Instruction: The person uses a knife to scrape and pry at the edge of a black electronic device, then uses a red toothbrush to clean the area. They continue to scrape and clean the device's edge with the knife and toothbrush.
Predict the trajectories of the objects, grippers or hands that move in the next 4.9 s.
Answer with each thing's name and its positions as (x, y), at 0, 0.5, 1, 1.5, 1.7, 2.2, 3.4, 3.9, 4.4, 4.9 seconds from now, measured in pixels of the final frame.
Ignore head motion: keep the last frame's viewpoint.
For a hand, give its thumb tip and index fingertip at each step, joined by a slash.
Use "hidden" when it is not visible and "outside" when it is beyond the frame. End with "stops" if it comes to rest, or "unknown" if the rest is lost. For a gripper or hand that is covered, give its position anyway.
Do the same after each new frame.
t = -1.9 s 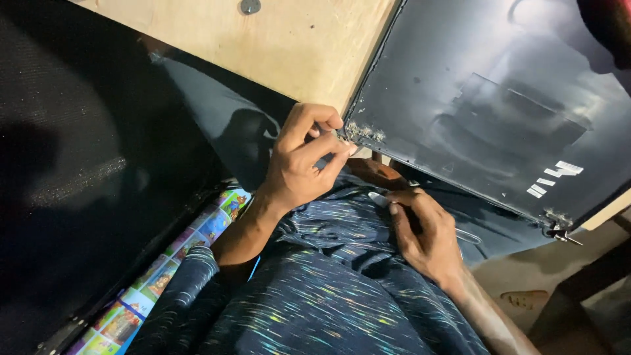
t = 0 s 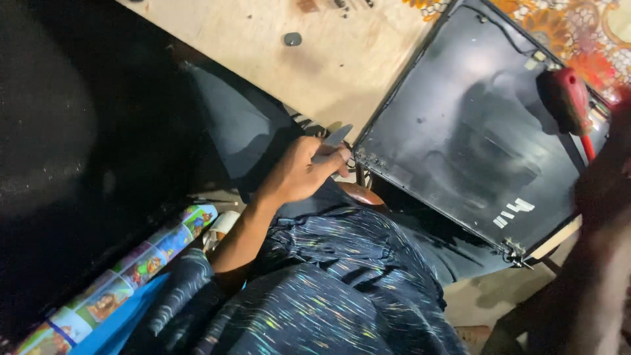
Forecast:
red toothbrush: hidden (407, 175) (407, 175) (406, 188) (399, 192) (417, 186) (420, 200) (400, 200) (405, 190) (414, 185)
left hand: (351, 153)/(350, 177) (350, 155)/(353, 163) (350, 152)/(347, 169) (350, 149)/(343, 164) (350, 149)/(341, 167) (348, 150)/(344, 163) (360, 144)/(343, 170) stops
right hand: (629, 105)/(620, 95) (445, 185)/(413, 170) (428, 191)/(405, 176) (438, 205)/(416, 197) (447, 205)/(403, 191) (443, 193)/(422, 190) (448, 215)/(419, 215) (428, 218)/(402, 217) (425, 214)/(413, 212) (439, 199)/(419, 199)

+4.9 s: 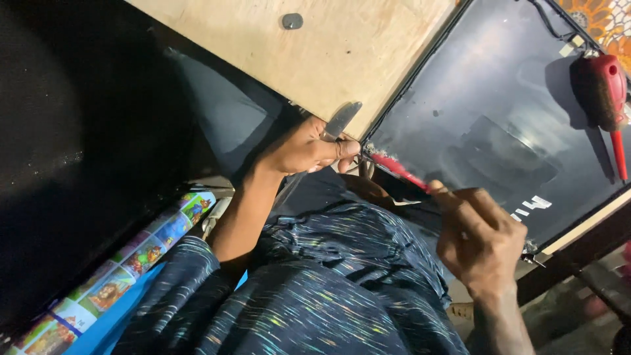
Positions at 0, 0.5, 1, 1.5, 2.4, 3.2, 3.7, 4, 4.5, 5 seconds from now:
silver table knife: (314, 154) (315, 153) (316, 153) (285, 162) (413, 215) (421, 213) (415, 215) (401, 217) (427, 216) (409, 247)
red toothbrush: (425, 185) (433, 172) (427, 179) (499, 113) (492, 120) stops
left hand: (367, 144)/(349, 169) (357, 147)/(344, 168) (358, 147)/(346, 165) (287, 122)/(324, 156) (351, 160)/(344, 147) (376, 170)/(365, 170) (375, 167)/(366, 166) (375, 164)/(373, 165) (358, 140)/(358, 142) (350, 186)/(351, 194)
right hand: (452, 200)/(430, 200) (460, 189)/(441, 174) (452, 197)/(439, 201) (518, 132)/(512, 121) (429, 254)/(424, 216) (448, 256)/(432, 215) (453, 267)/(421, 216) (412, 278)/(410, 221) (443, 250)/(439, 217) (421, 271)/(420, 244)

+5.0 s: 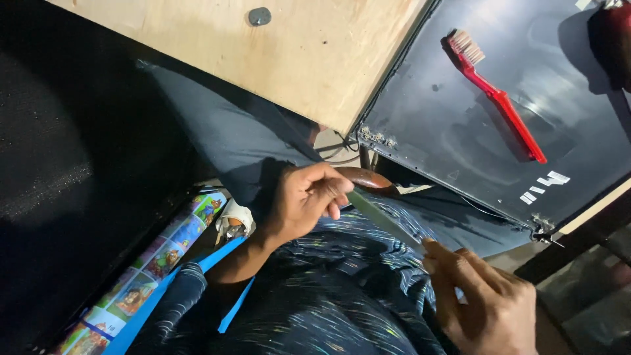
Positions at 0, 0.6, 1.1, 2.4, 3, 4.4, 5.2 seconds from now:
silver table knife: (414, 244) (439, 204) (435, 201) (431, 196) (423, 211) (443, 209) (447, 207)
left hand: (346, 184)/(350, 191) (363, 152)/(354, 161) (361, 145)/(352, 162) (357, 147)/(356, 157) (352, 148)/(342, 162) (363, 147)/(353, 152) (348, 148)/(359, 148)
right hand: (428, 267)/(425, 239) (461, 229)/(451, 216) (458, 228)/(446, 208) (454, 222)/(439, 204) (440, 235)/(428, 212) (452, 233)/(454, 206) (455, 230)/(458, 209)

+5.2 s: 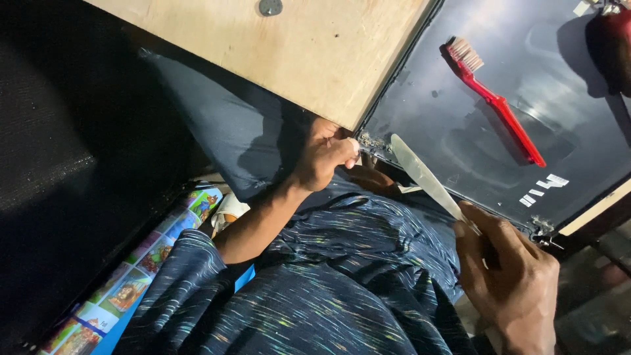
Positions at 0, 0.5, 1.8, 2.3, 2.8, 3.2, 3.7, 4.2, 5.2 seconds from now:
silver table knife: (453, 207) (500, 195) (569, 94) (519, 87) (515, 72) (528, 79) (526, 83) (525, 83) (518, 76)
black laptop lid panel: (515, 87) (515, 87) (535, 109) (495, 100) (494, 84) (502, 88) stops
small metal hinge bracket: hidden hidden hidden outside outside outside outside outside (350, 129)
left hand: (354, 145)/(364, 146) (363, 145)/(362, 146) (418, 167)/(418, 192) (379, 152)/(384, 183) (374, 143)/(381, 172) (366, 158)/(381, 158) outside outside (320, 126)/(320, 115)
right hand: (460, 230)/(463, 209) (505, 212)/(513, 195) (563, 105)/(571, 90) (520, 96)/(525, 90) (515, 90)/(521, 78) (529, 98)/(528, 92) (524, 101)/(524, 96) (523, 102)/(521, 96) (516, 107)/(524, 94)

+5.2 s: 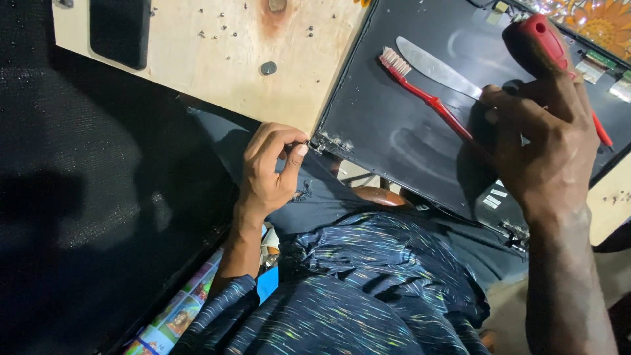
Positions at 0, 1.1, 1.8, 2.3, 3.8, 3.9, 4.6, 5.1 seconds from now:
red-handled screwdriver: (550, 54) (550, 54) (550, 54) (555, 59) (482, 196) (418, 185) (395, 194) (376, 187)
right hand: (492, 118)/(494, 106) (495, 115)/(491, 106) (492, 112)/(490, 106) (560, 96)/(578, 72) (455, 217)/(458, 192) (448, 204)/(433, 146) (467, 209)/(403, 171) (444, 199)/(384, 167)

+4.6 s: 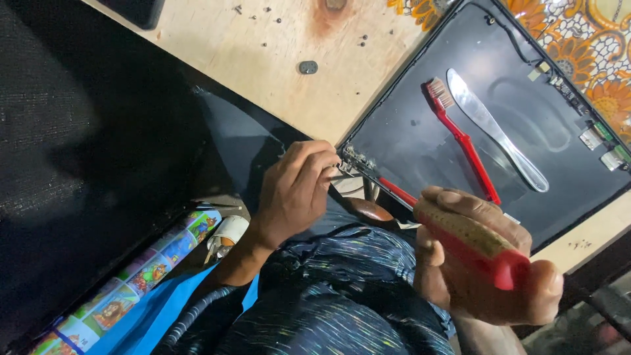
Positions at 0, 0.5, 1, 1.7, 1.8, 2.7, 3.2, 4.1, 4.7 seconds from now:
red-handled screwdriver: (463, 235) (452, 228) (425, 217) (426, 219) (426, 218) (409, 219) (386, 235) (390, 241) (390, 242)
left hand: (331, 167)/(336, 159) (320, 165)/(337, 151) (322, 160)/(338, 151) (329, 160)/(338, 153) (328, 161)/(338, 154) (333, 165)/(339, 152) (326, 166)/(337, 154) (347, 173)/(336, 153) (351, 169)/(337, 147)
right hand: (538, 262)/(447, 204) (524, 251)/(434, 198) (489, 235)/(418, 193) (483, 241)/(417, 192) (487, 242)/(417, 191) (459, 256)/(409, 194) (416, 280)/(412, 261) (395, 281)/(417, 274) (394, 281)/(411, 283)

